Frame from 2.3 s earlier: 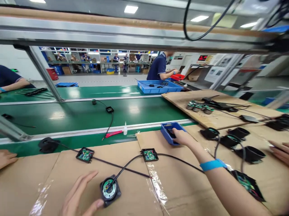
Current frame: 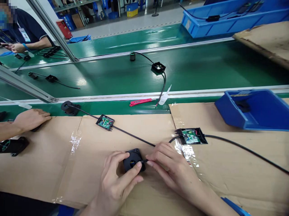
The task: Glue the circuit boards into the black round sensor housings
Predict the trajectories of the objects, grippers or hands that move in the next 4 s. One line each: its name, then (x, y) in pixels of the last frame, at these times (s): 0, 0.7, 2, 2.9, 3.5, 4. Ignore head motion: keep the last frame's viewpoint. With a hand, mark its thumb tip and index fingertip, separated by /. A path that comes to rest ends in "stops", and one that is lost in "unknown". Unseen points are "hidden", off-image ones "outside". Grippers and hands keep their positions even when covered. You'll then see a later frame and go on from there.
black round sensor housing with cable and circuit box: (134, 162) (135, 161) (143, 172) (143, 171) (142, 170) (139, 169)
black round housing cap: (132, 163) (134, 161) (143, 175) (143, 173) (142, 171) (141, 172)
left hand: (136, 172)/(141, 164) (139, 172)/(139, 164) (139, 162)/(141, 150) (139, 157)/(141, 149) (142, 170)/(140, 148) (142, 169)/(141, 149)
right hand: (150, 159)/(147, 161) (152, 159)/(147, 161) (146, 175)/(138, 154) (141, 174)/(134, 154) (141, 175)/(134, 154) (141, 177)/(135, 155)

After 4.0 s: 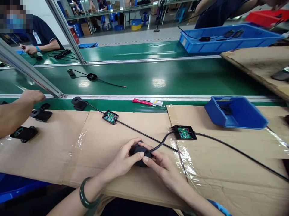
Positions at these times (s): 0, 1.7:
left hand: (143, 153)/(142, 140) (148, 158)/(143, 141)
right hand: (143, 156)/(137, 143) (150, 165)/(141, 149)

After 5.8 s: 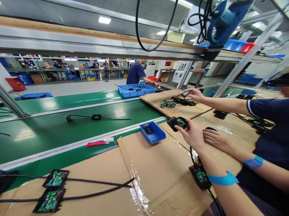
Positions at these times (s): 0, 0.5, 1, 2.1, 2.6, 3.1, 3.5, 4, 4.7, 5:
black round sensor housing with cable and circuit box: (177, 124) (105, 182) (74, 202) (75, 205) (81, 203) (81, 208) (82, 213) (83, 212) stops
small white glue bottle: (109, 140) (109, 140) (109, 140) (108, 139) (118, 179) (117, 178) (110, 196) (102, 207) (102, 208) outside
right hand: (175, 125)/(181, 121) (122, 200)/(118, 167) unknown

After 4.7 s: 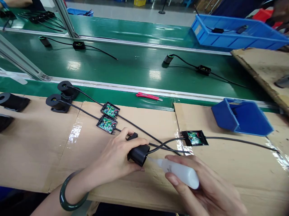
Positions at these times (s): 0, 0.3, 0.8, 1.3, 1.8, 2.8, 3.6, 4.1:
black round sensor housing with cable and circuit box: (138, 151) (138, 151) (139, 151) (145, 153) (145, 154) (143, 159) (138, 158) (142, 160)
small white glue bottle: (179, 172) (180, 181) (179, 180) (193, 169) (180, 170) (214, 109) (175, 95) (175, 95)
left hand: (141, 167)/(149, 145) (141, 167)/(149, 145) (142, 168)/(149, 145) (158, 183)/(150, 146) (159, 182)/(151, 148) (148, 172)/(147, 151) (137, 164)/(141, 144) (135, 172)/(138, 146)
right hand: (169, 170)/(170, 163) (169, 176)/(168, 169) (169, 178)/(169, 169) (180, 167)/(180, 155) (165, 167)/(171, 157) (202, 108)/(207, 104) (183, 92)/(186, 88) unknown

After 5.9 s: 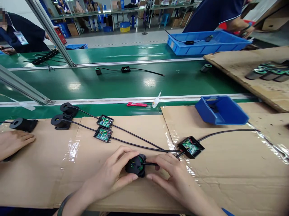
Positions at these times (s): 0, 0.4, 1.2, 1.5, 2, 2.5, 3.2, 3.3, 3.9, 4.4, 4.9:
black round sensor housing with cable and circuit box: (136, 166) (134, 167) (135, 165) (135, 165) (136, 165) (135, 166) (142, 175) (141, 177) (144, 180) (138, 173) (139, 175)
black round housing cap: (134, 164) (131, 170) (135, 165) (136, 165) (137, 164) (136, 164) (144, 180) (144, 182) (146, 184) (140, 176) (140, 178)
left hand: (134, 173)/(141, 154) (130, 178)/(131, 158) (140, 174)/(141, 165) (139, 173)/(141, 166) (142, 175)/(142, 165) (134, 172)/(141, 165) (142, 182)/(142, 157) (141, 176)/(143, 156) (146, 173)/(152, 170) (139, 162)/(147, 160) (147, 188)/(148, 163)
right hand: (148, 170)/(146, 165) (143, 171)/(143, 162) (145, 170)/(144, 162) (146, 169)/(145, 162) (147, 169)/(146, 162) (154, 175)/(150, 162) (150, 182)/(137, 161) (148, 186)/(135, 167) (145, 187)/(135, 168) (145, 178)/(136, 167) (144, 182)/(133, 169)

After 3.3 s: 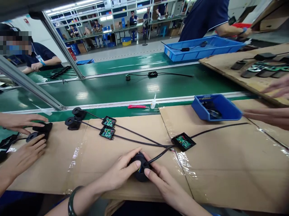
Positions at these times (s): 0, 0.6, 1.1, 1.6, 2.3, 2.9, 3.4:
black round housing cap: (141, 169) (142, 169) (138, 163) stops
left hand: (139, 163)/(141, 148) (142, 160)/(149, 159) (136, 150)/(145, 152) (143, 171)/(146, 154) (139, 157)/(145, 155) (139, 153)/(146, 155) (138, 154)/(146, 155)
right hand: (143, 168)/(134, 158) (140, 169)/(134, 159) (141, 163)/(135, 158) (139, 165)/(132, 159) (138, 163)/(134, 160) (137, 162)/(136, 165) (139, 164)/(135, 161)

